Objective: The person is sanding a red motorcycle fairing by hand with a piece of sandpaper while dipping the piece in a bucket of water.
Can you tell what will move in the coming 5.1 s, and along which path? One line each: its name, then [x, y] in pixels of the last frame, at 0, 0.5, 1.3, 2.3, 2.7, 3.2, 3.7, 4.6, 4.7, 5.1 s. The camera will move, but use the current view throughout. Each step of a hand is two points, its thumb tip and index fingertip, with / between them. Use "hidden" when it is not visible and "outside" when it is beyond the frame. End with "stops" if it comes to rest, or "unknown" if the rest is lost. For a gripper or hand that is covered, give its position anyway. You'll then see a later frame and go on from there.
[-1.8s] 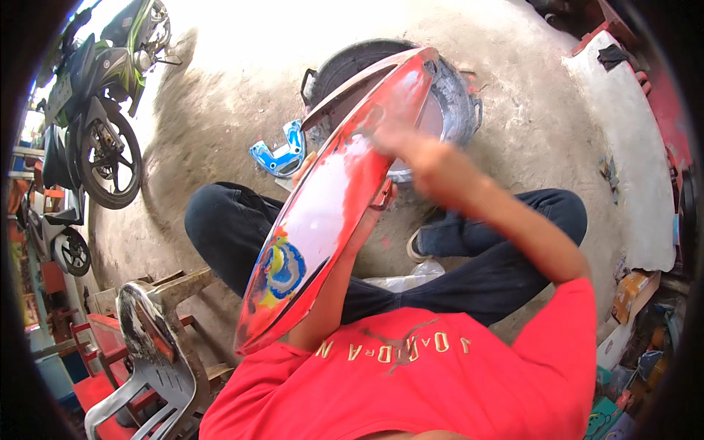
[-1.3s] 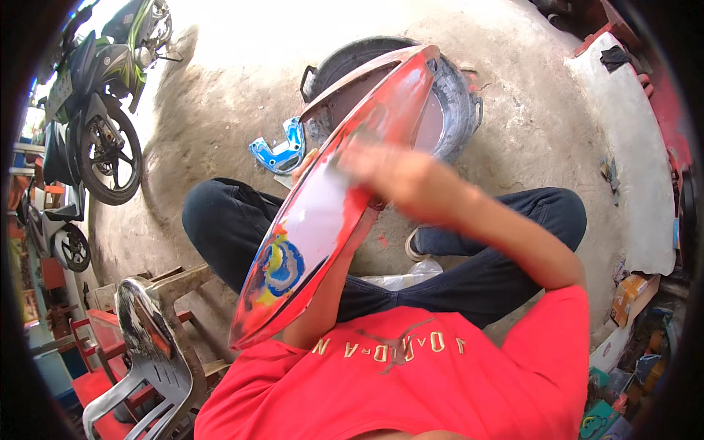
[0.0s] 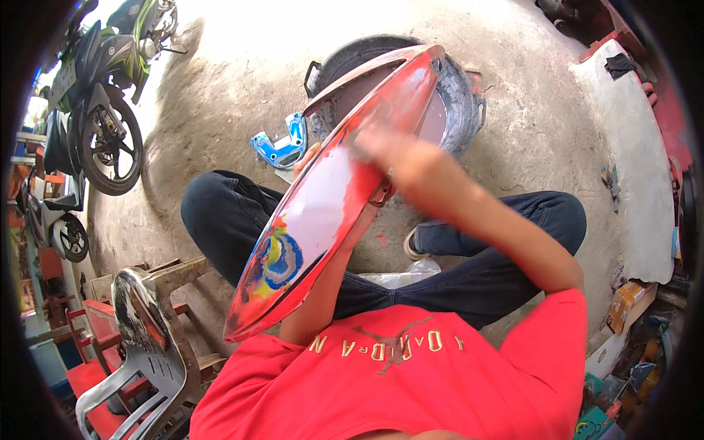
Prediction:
gray sandpaper piece: [364, 141] [337, 190] [387, 106] [390, 97] [375, 115] [353, 145] [391, 104] [370, 116] [383, 108] [348, 156]
left hand: [324, 151]/[356, 129] [303, 176]/[322, 150] [330, 161]/[357, 143] [334, 168]/[359, 150] [338, 176]/[360, 154] [312, 166]/[352, 152] [340, 175]/[364, 156] [330, 170]/[356, 154] [332, 171]/[357, 156] [322, 175]/[340, 153]
right hand: [385, 166]/[363, 141] [357, 219]/[321, 202] [400, 129]/[381, 105] [401, 128]/[380, 104] [396, 140]/[370, 115] [374, 171]/[347, 150] [402, 126]/[387, 102] [399, 140]/[369, 112] [403, 138]/[376, 109] [378, 175]/[344, 153]

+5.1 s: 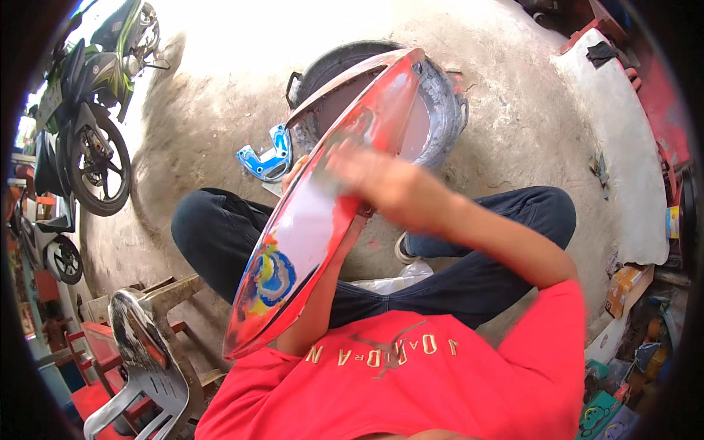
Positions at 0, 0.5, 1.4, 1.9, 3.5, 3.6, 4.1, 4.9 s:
gray sandpaper piece: [338, 165] [378, 108] [333, 188] [374, 108] [388, 101] [381, 106] [339, 173] [371, 106]
left hand: [312, 185]/[329, 163] [325, 185]/[349, 163] [309, 179]/[329, 159] [322, 188]/[342, 163] [316, 185]/[342, 162] [317, 187]/[341, 164] [327, 183]/[349, 165] [319, 181]/[345, 160]
right hand: [368, 183]/[333, 163] [392, 142]/[367, 123] [365, 204]/[333, 185] [390, 138]/[368, 116] [391, 139]/[371, 112] [389, 142]/[368, 116] [383, 170]/[348, 157] [390, 144]/[363, 120]

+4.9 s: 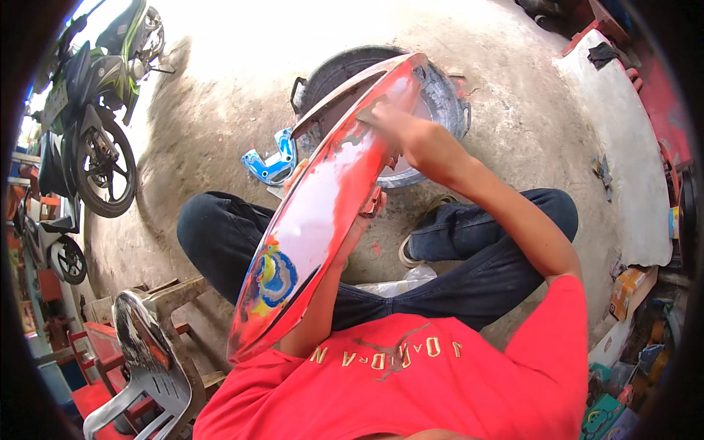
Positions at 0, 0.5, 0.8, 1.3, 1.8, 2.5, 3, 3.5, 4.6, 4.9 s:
red motorcycle fairing: [321, 199] [322, 200] [320, 203] [322, 203] [322, 202] [326, 198] [328, 182] [318, 203] stops
gray sandpaper piece: [371, 112] [328, 220] [328, 209] [371, 128] [331, 216] [426, 127] [423, 108] [419, 86] [351, 162] [348, 162]
left hand: [321, 187]/[346, 166] [305, 181]/[337, 163] [310, 186]/[337, 163] [319, 188]/[349, 162] [329, 198]/[342, 178] [327, 195]/[351, 177] [316, 206]/[346, 184] [322, 198]/[347, 179] [317, 189]/[338, 172] [321, 190]/[340, 170]
right hand: [389, 150]/[363, 126] [357, 216]/[324, 199] [364, 204]/[334, 183] [385, 174]/[358, 153] [363, 221]/[333, 205] [423, 129]/[423, 128] [382, 163]/[385, 159] [417, 96]/[420, 91] [388, 178]/[355, 162] [383, 182]/[352, 166]

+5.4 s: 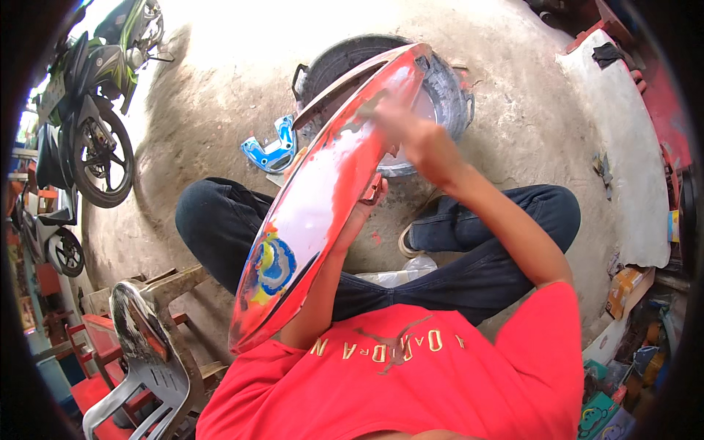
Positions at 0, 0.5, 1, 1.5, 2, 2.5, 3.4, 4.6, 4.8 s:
gray sandpaper piece: [376, 108] [333, 181] [362, 139] [367, 145] [335, 191] [345, 111] [330, 144] [334, 139] [376, 80]
left hand: [323, 175]/[342, 155] [333, 176]/[350, 153] [322, 171]/[350, 148] [315, 167]/[339, 144] [321, 180]/[340, 160] [322, 168]/[350, 142] [311, 163]/[336, 142] [335, 169]/[354, 152] [333, 169]/[361, 156]
right hand: [396, 145]/[365, 126] [370, 182]/[338, 169] [393, 169]/[364, 150] [397, 170]/[372, 150] [382, 186]/[349, 175] [376, 142]/[335, 127] [363, 163]/[325, 139] [371, 154]/[333, 134] [388, 121]/[355, 103]

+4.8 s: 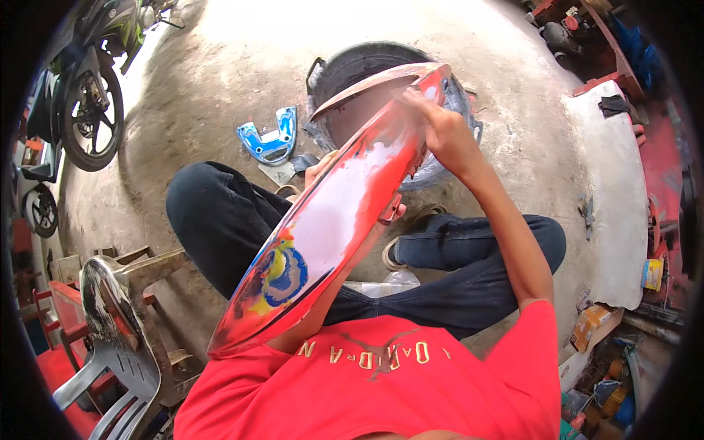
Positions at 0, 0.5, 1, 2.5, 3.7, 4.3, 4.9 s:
gray sandpaper piece: [405, 96] [349, 191] [360, 179] [373, 148] [382, 131] [369, 135] [341, 203]
left hand: [342, 177]/[372, 168] [326, 190]/[349, 168] [335, 186]/[348, 172] [328, 181]/[357, 162] [339, 183]/[367, 165] [338, 184]/[361, 168] [340, 179]/[360, 170]
right hand: [407, 139]/[379, 114] [391, 196]/[355, 177] [389, 212]/[361, 188] [393, 189]/[368, 163] [402, 158]/[374, 129] [397, 160]/[369, 134] [375, 209]/[342, 185]

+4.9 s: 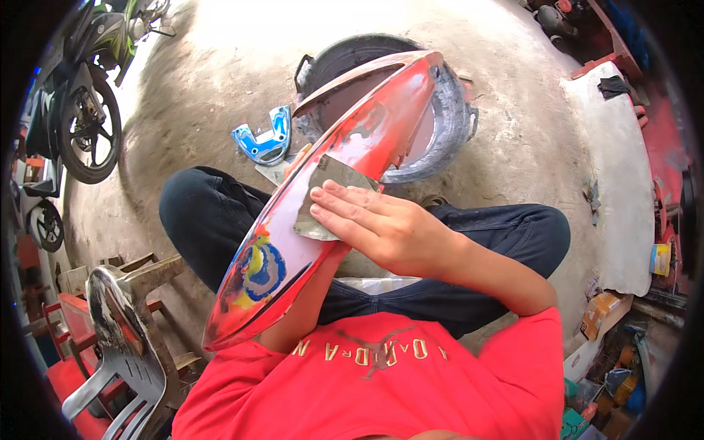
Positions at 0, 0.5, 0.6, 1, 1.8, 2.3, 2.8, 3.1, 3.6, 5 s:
gray sandpaper piece: [331, 197] [374, 134] [342, 201] [346, 172] [373, 113] [399, 105] [381, 115] [363, 131] [329, 167] [371, 110]
left hand: [332, 173]/[351, 163] [324, 190]/[353, 167] [328, 186]/[354, 160] [360, 177]/[358, 158] [343, 177]/[359, 168] [343, 181]/[360, 174] [332, 176]/[357, 163] [329, 171]/[356, 146] [316, 174]/[343, 153] [356, 183]/[370, 170]
right hand: [367, 202]/[331, 179] [389, 177]/[369, 144] [372, 212]/[343, 187] [377, 189]/[347, 163] [396, 131]/[379, 105] [426, 95]/[408, 87] [399, 141]/[377, 103] [388, 176]/[352, 135] [375, 186]/[325, 153] [377, 172]/[339, 136]

